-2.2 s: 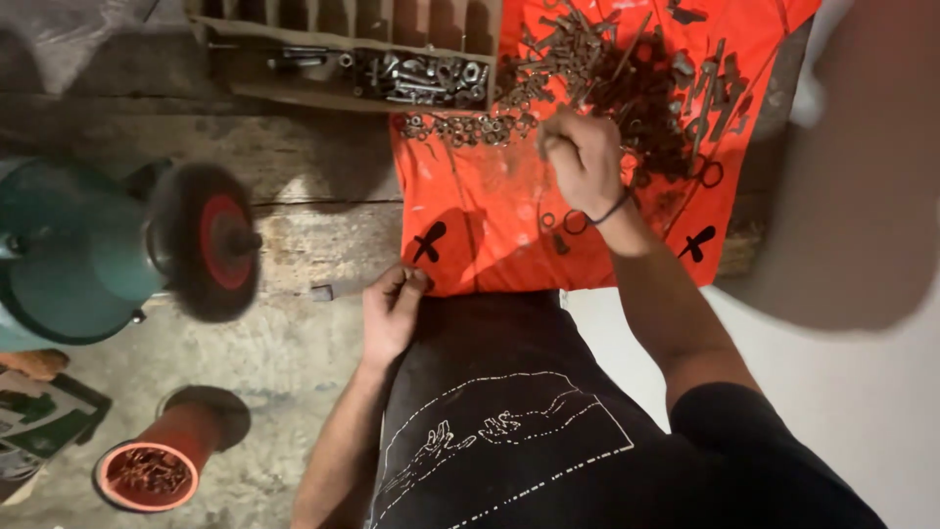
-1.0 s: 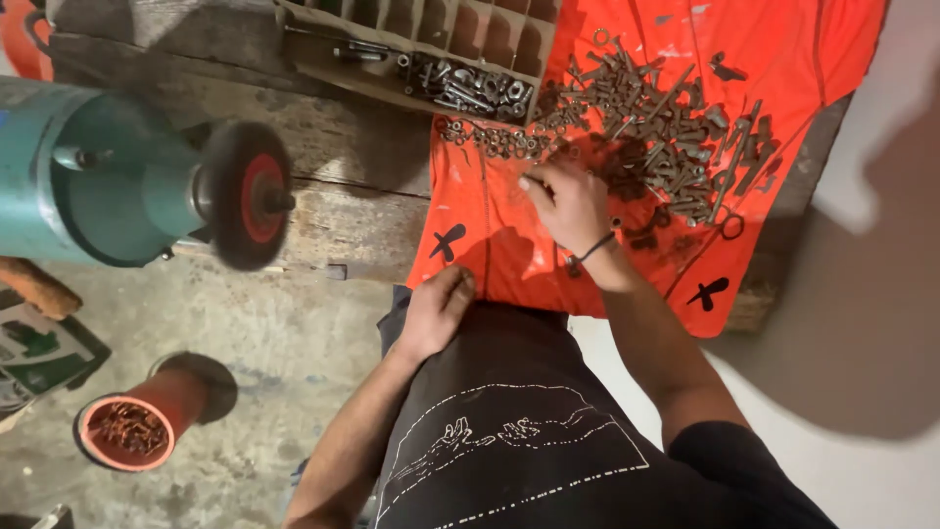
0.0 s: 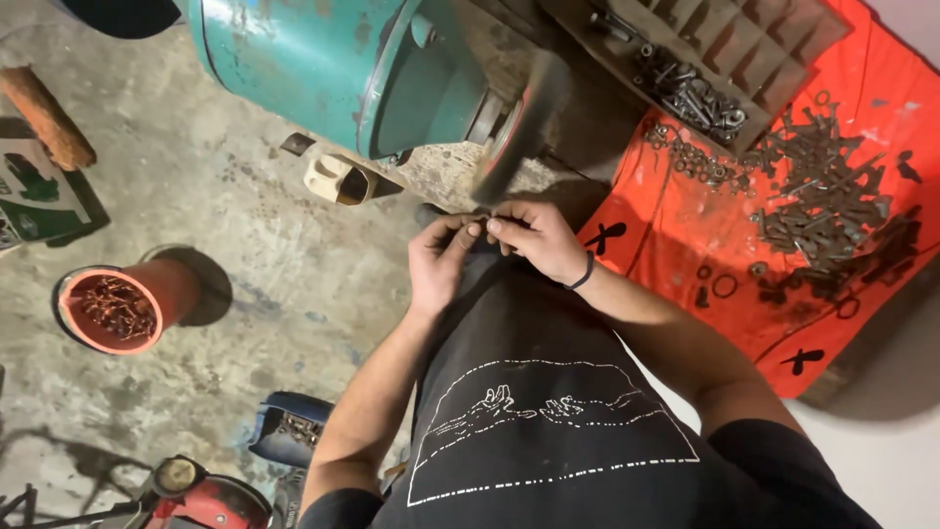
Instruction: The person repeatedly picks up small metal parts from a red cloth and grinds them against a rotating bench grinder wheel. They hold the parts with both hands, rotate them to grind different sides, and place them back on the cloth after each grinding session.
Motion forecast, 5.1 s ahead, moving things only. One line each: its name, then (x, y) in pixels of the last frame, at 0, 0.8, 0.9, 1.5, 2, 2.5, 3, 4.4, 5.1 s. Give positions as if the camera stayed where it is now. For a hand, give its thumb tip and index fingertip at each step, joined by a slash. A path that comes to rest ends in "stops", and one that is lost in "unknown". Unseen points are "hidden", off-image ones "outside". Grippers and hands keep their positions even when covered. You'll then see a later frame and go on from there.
small metal nut: (482, 223) (476, 210) (476, 209) (480, 213) (482, 209) (489, 207) (483, 214) (482, 209) (496, 208)
left hand: (475, 229)/(475, 220) (472, 222)/(473, 219) (471, 220)/(472, 216) (478, 226)/(477, 225) (475, 217)/(479, 214) (485, 214)/(484, 212) (475, 219)/(476, 219) (474, 218)/(470, 218) (488, 214)/(485, 213)
right hand: (493, 224)/(487, 227) (489, 211)/(480, 213) (487, 209)/(478, 210) (489, 216)/(490, 217) (495, 207)/(484, 207) (499, 206)/(492, 202) (495, 217)/(496, 227) (494, 214)/(499, 211) (506, 203)/(499, 206)

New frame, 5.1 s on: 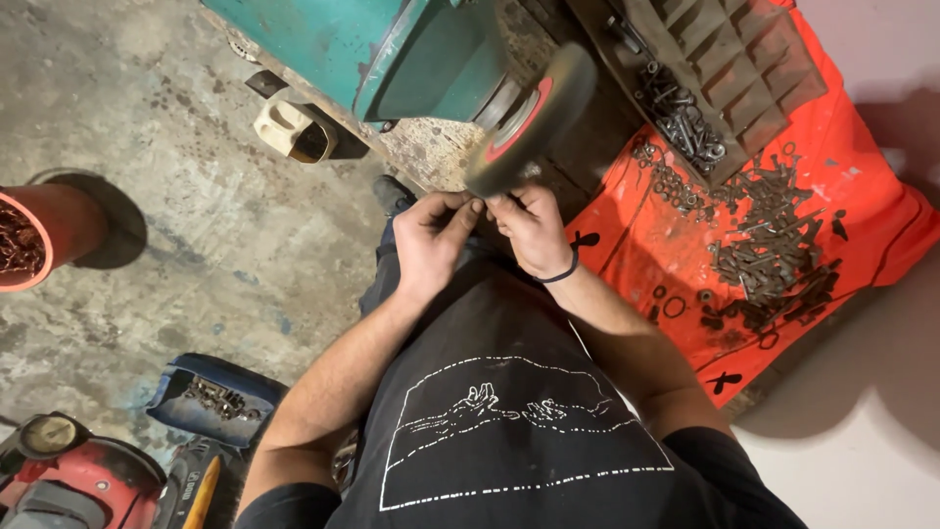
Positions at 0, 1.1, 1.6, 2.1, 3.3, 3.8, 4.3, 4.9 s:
left hand: (476, 205)/(472, 204) (476, 215)/(476, 204) (478, 210)/(478, 204) (469, 217)/(467, 205) (473, 209)/(467, 199) (468, 201)/(458, 190) (468, 208)/(461, 201) (470, 201)/(462, 193)

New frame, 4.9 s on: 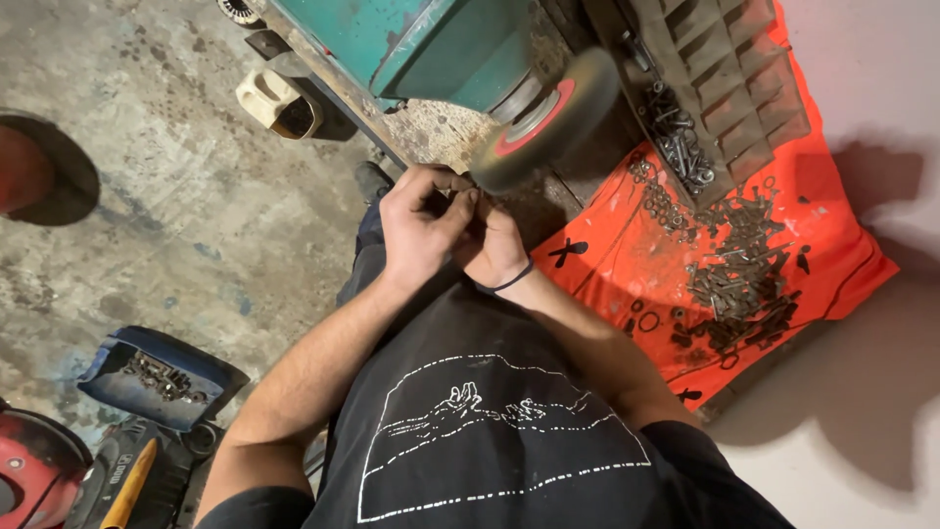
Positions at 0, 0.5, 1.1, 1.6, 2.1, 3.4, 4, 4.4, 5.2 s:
small metal nut: (474, 188) (470, 188) (479, 189) (476, 183) (471, 189) (474, 195) (476, 189) (474, 198) (470, 213)
left hand: (466, 195)/(459, 186) (459, 202)/(455, 191) (469, 200)/(463, 189) (469, 191)/(462, 184) (460, 199)/(459, 194) (463, 206)/(461, 196) (470, 197)/(466, 188) (471, 184)/(472, 188) (459, 219)/(464, 211)
right hand: (477, 190)/(456, 184) (476, 193)/(467, 197) (485, 191)/(488, 190) (485, 186)/(457, 187) (479, 193)/(470, 188) (484, 197)/(476, 203) (486, 197)/(480, 187) (488, 191)/(482, 190) (479, 218)/(485, 204)

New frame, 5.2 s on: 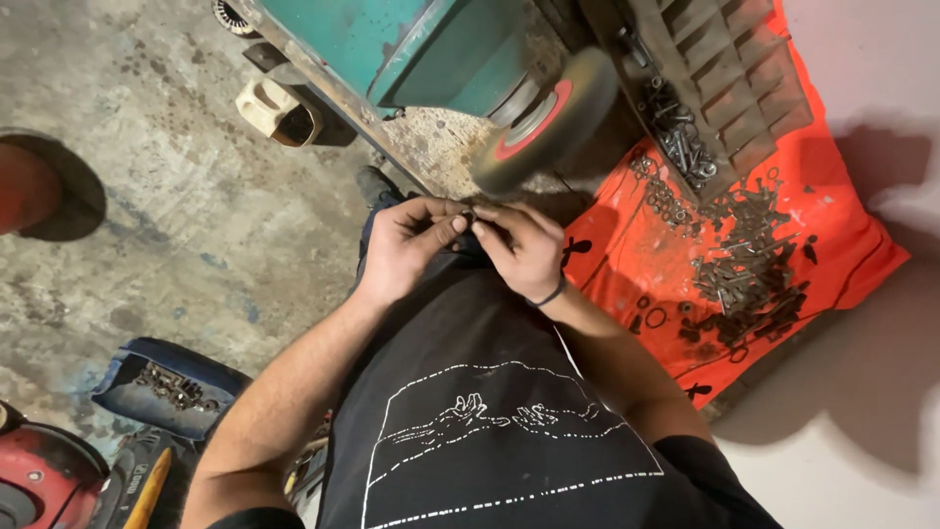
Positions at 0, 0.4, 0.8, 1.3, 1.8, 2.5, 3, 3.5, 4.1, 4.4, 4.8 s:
small metal nut: (468, 216) (473, 209) (481, 207) (485, 204) (473, 210) (483, 209) (465, 202) (465, 211) (477, 208) stops
left hand: (458, 222)/(463, 214) (465, 222)/(470, 206) (472, 212)/(472, 209) (475, 203)/(474, 209) (464, 213)/(467, 212) (479, 223)/(479, 200) (457, 208)/(462, 203) (456, 212)/(451, 213) (467, 211)/(469, 201) stops
right hand: (478, 221)/(484, 206) (485, 213)/(478, 216) (491, 210)/(484, 217) (494, 208)/(493, 209) (483, 213)/(474, 225) (495, 200)/(485, 202) (466, 210)/(464, 212) (473, 213)/(469, 227) (490, 207)/(480, 217) (487, 200)/(477, 204) (485, 211)/(474, 211)

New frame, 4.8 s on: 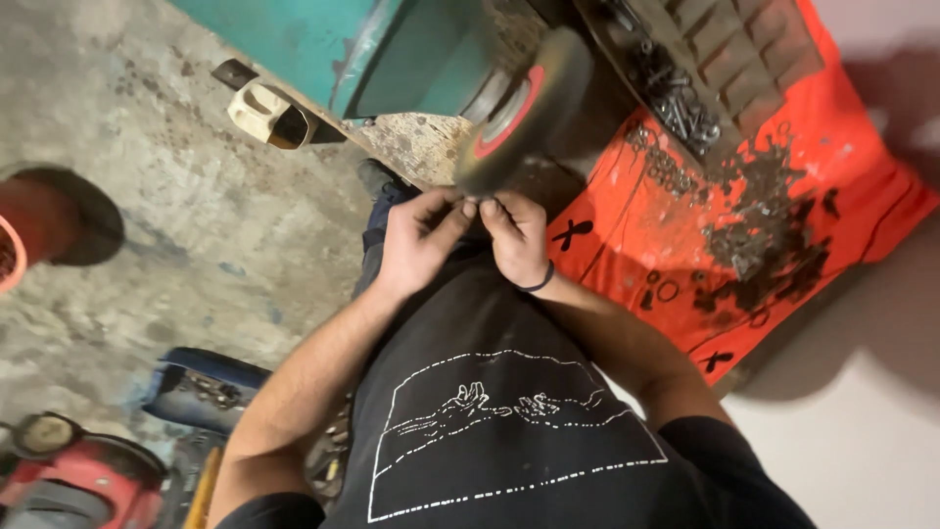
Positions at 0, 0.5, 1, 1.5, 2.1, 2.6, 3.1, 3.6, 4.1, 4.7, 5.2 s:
small metal nut: hidden hidden hidden hidden hidden hidden (625, 206) (500, 232) (466, 218) (480, 196) (474, 189)
left hand: (469, 211)/(472, 201) (476, 218)/(477, 218) (603, 28)/(584, 57) (585, 64)/(562, 76) (523, 234)/(504, 242) (535, 260)/(512, 270) (514, 275)/(512, 279) (486, 246)/(489, 233) (457, 227)/(461, 217) (469, 199)/(471, 206) (469, 188)/(473, 196)
right hand: (487, 204)/(477, 205) (508, 245)/(518, 243) (576, 265)/(583, 270) (633, 234)/(647, 220) (615, 194)/(618, 186) (615, 192)/(616, 191) (630, 213)/(625, 211) (510, 237)/(506, 232) (477, 223)/(472, 235) (490, 195)/(480, 196) (490, 185)/(484, 186)

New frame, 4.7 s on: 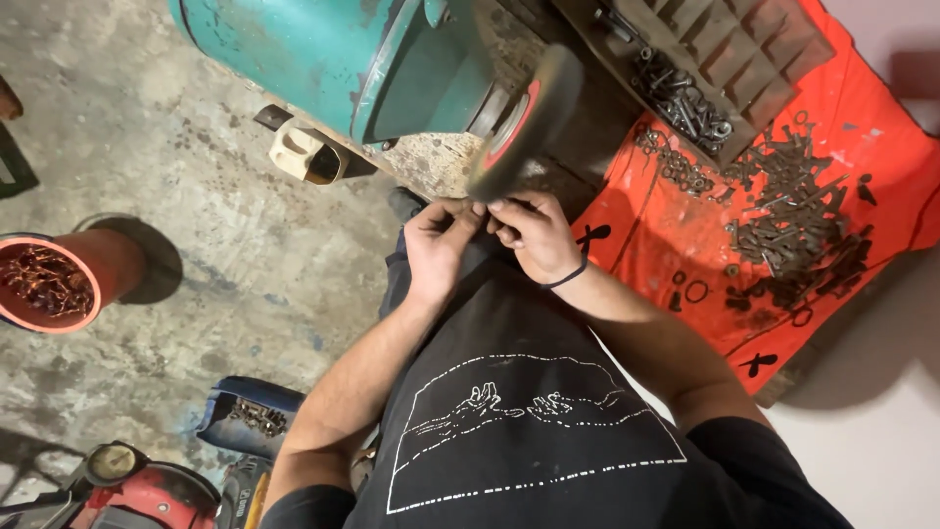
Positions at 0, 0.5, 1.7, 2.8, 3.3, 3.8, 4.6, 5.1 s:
left hand: (476, 210)/(478, 217) (475, 201)/(480, 208) (475, 216)/(482, 207) (469, 214)/(469, 201) (477, 204)/(479, 208) (470, 206)/(475, 207) (472, 201)/(479, 208) (471, 197)/(484, 194)

